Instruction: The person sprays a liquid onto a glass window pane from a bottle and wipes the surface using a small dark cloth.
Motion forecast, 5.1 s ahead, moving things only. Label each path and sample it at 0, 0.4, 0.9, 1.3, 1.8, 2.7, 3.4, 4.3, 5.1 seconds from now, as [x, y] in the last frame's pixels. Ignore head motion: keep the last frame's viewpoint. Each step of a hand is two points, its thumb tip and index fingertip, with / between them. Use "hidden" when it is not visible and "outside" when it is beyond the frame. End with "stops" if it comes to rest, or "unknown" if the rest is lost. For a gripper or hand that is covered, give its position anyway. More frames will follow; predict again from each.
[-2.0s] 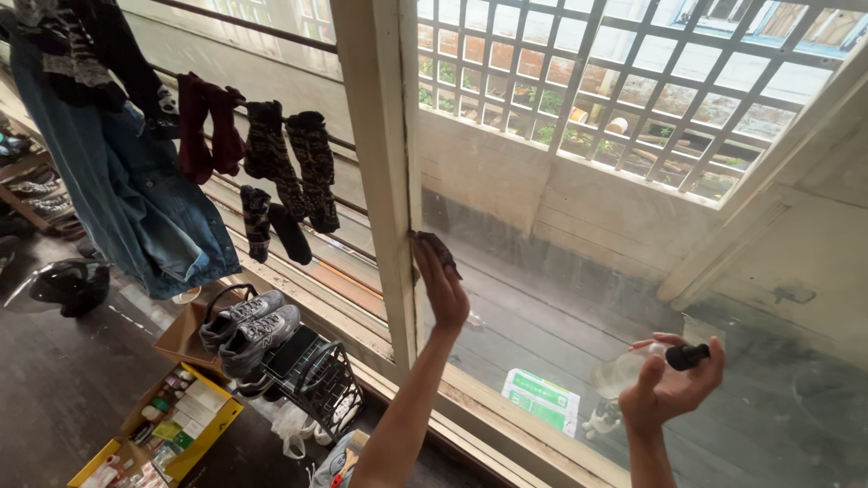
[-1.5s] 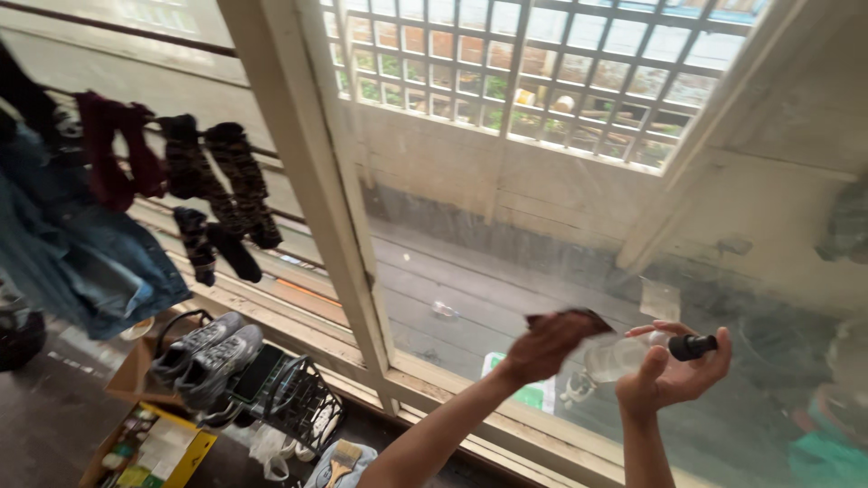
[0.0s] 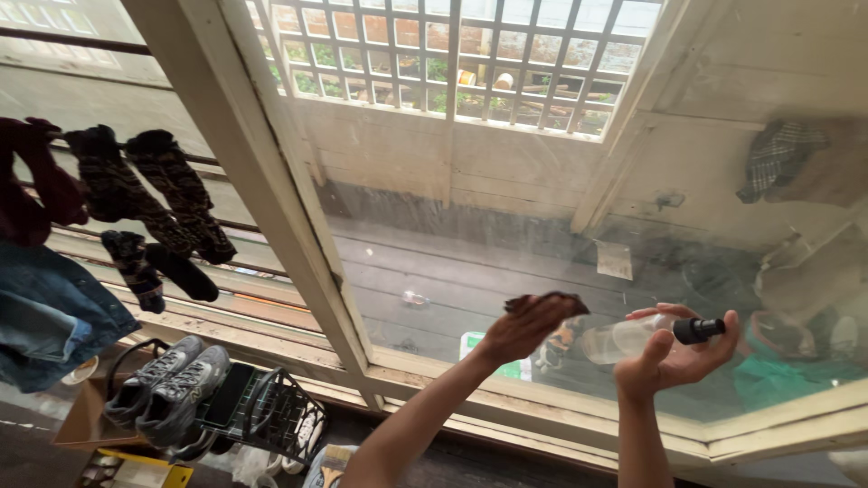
small dark cloth: [551, 304] [564, 307] [402, 272] [371, 242] [475, 295] [335, 305] [256, 182] [306, 265] [340, 318]
clear spray bottle with black nozzle: [643, 338] [652, 344] [596, 327] [558, 321] [534, 317] [465, 327] [431, 330] [429, 339] [429, 340]
left hand: [542, 314]/[564, 297] [562, 330]/[593, 317] [397, 294]/[414, 273] [389, 259]/[365, 236] [505, 326]/[482, 290] [382, 314]/[322, 299] [334, 232]/[249, 181] [362, 292]/[300, 257] [377, 332]/[324, 310]
right hand: [670, 335]/[730, 317] [681, 338]/[738, 324] [616, 320]/[667, 295] [572, 313]/[618, 283] [550, 306]/[596, 277] [478, 320]/[515, 276] [439, 320]/[472, 275] [437, 328]/[465, 286] [436, 328]/[465, 287]

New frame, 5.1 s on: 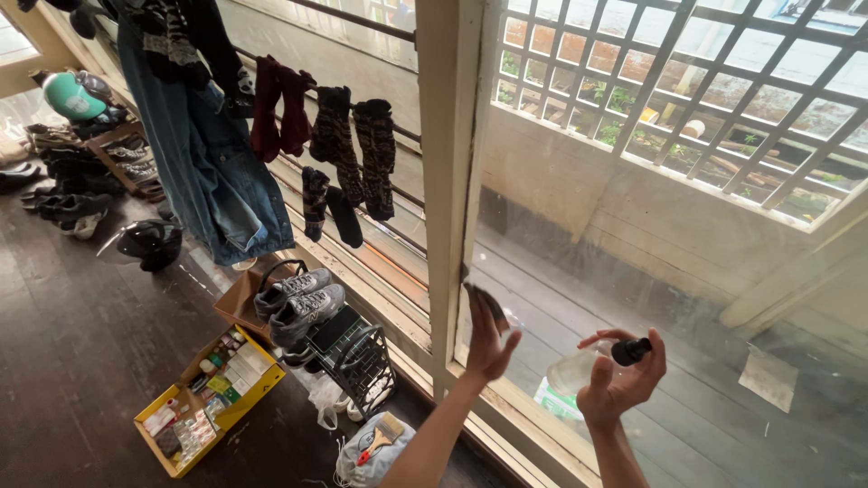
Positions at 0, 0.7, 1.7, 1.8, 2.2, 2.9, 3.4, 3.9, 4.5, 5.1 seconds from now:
small dark cloth: [490, 305] [395, 339] [397, 335] [403, 336] [427, 344] [485, 257] [528, 184] [503, 306] [546, 238] [537, 285]
clear spray bottle with black nozzle: [590, 366] [516, 315] [575, 384] [582, 386] [610, 379] [604, 384] [608, 379] [611, 384] [636, 400] [635, 400]
left hand: [520, 334]/[478, 292] [367, 355]/[381, 324] [366, 344]/[383, 317] [373, 345]/[390, 317] [402, 352]/[412, 325] [502, 281]/[470, 242] [545, 203]/[517, 157] [527, 328]/[488, 287] [584, 276]/[528, 212] [569, 322]/[533, 272]
right hand: [603, 358]/[652, 332] [502, 293]/[524, 270] [572, 360]/[599, 345] [581, 362]/[608, 348] [620, 356]/[656, 341] [607, 367]/[648, 344] [616, 369]/[661, 346] [621, 373]/[666, 352] [646, 392]/[695, 371] [647, 392]/[695, 371]

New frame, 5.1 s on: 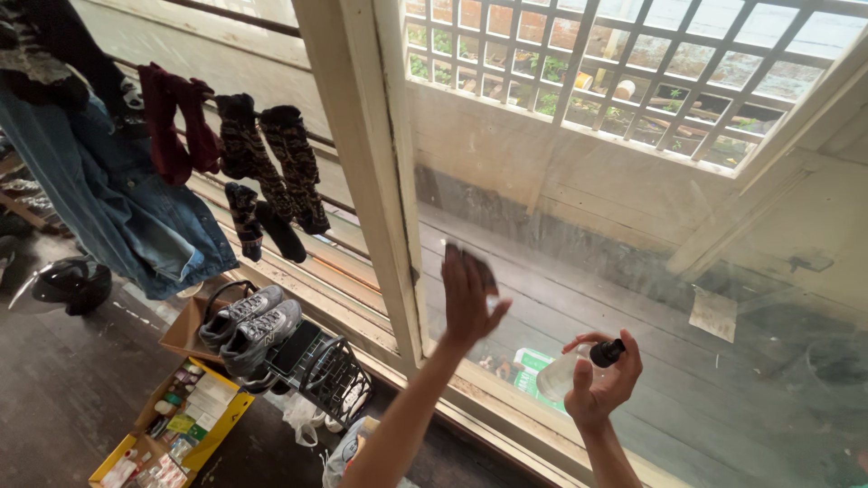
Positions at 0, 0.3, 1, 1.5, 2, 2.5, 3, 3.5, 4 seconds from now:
small dark cloth: [473, 270] [457, 314] [469, 188] [434, 318] [420, 260] [416, 218] [410, 294] [455, 274] [530, 334]
clear spray bottle with black nozzle: [574, 371] [571, 370] [563, 366] [545, 365] [522, 364] [511, 363] [532, 363] [575, 372] [655, 393]
left hand: [509, 302]/[467, 258] [485, 323]/[442, 302] [539, 246]/[472, 178] [461, 314]/[422, 302] [420, 255]/[399, 244] [472, 253]/[408, 201] [428, 295]/[400, 283] [516, 311]/[452, 268] [587, 385]/[540, 329]
right hand: [583, 362]/[624, 333] [579, 359]/[620, 329] [572, 357]/[613, 323] [553, 354]/[595, 322] [527, 347]/[561, 315] [515, 346]/[546, 309] [535, 347]/[569, 311] [586, 362]/[629, 325] [692, 390]/[753, 375]

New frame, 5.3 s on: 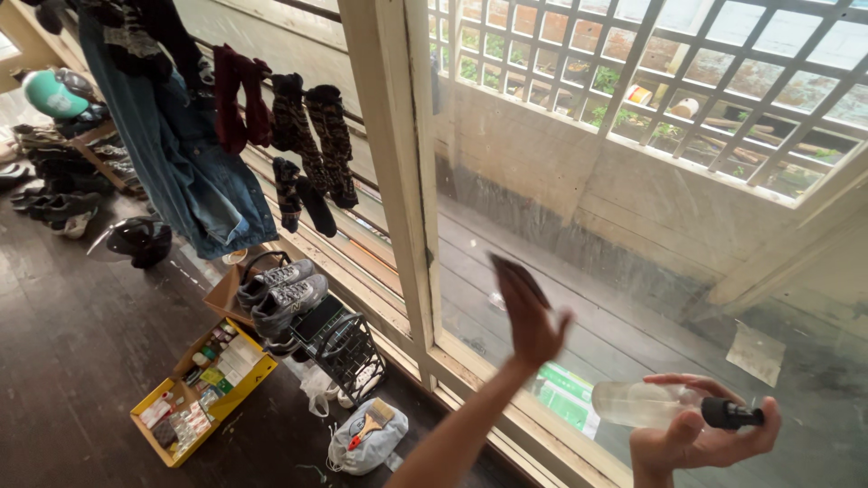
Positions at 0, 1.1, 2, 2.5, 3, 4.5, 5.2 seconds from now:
small dark cloth: [521, 282] [449, 266] [453, 295] [472, 201] [452, 274] [559, 206] outside
clear spray bottle with black nozzle: [663, 407] [602, 387] [563, 377] [551, 371] [557, 370] [819, 473] outside
left hand: [571, 313]/[510, 273] [467, 268]/[441, 256] [478, 305]/[443, 285] [517, 262]/[473, 199] [496, 306]/[450, 265] [598, 270]/[555, 199] outside
right hand: [702, 404]/[765, 402] [624, 388]/[681, 363] [582, 372]/[636, 345] [569, 361]/[616, 334] [574, 362]/[624, 336] outside outside

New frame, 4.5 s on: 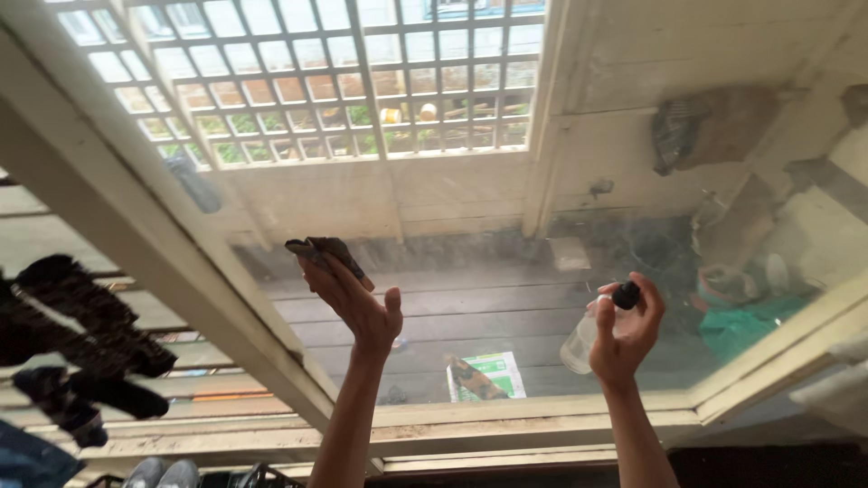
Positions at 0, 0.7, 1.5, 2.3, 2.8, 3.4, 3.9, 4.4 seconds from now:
small dark cloth: [332, 260] [622, 239] [354, 291] [631, 246] [386, 284] [501, 239] [639, 237] [635, 239]
clear spray bottle with black nozzle: [595, 329] [674, 356] [640, 357] [681, 377] [641, 358] [667, 349] [678, 347] [628, 310]
left hand: [395, 291]/[326, 256] [633, 290]/[647, 246] [414, 313]/[347, 285] [626, 305]/[640, 252] [443, 303]/[379, 279] [562, 304]/[513, 245] [652, 319]/[639, 242] [640, 327]/[624, 249]
right hand: [608, 300]/[644, 275] [694, 331]/[756, 308] [651, 326]/[705, 302] [698, 349]/[757, 333] [656, 330]/[706, 307] [684, 325]/[741, 303] [700, 326]/[735, 301] [651, 285]/[645, 249]

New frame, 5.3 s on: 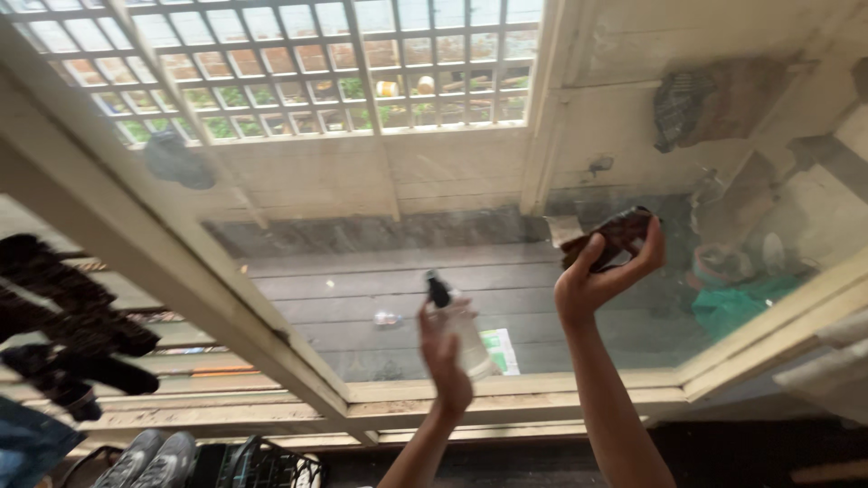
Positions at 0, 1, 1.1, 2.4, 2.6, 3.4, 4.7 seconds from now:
small dark cloth: [612, 237] [609, 212] [672, 212] [411, 248] [573, 226] [670, 240] [721, 240]
clear spray bottle with black nozzle: [460, 332] [409, 340] [417, 341] [339, 390] [378, 354] [465, 302] [537, 326]
left hand: [460, 328]/[448, 291] [398, 338]/[389, 297] [406, 333]/[395, 296] [334, 367]/[308, 353] [380, 342]/[357, 324] [482, 305]/[439, 258] [551, 338]/[541, 270]
right hand: [599, 237]/[651, 223] [572, 237]/[601, 199] [625, 246]/[670, 205] [423, 262]/[403, 238] [546, 248]/[571, 216] [644, 255]/[687, 229] [689, 256]/[737, 230]

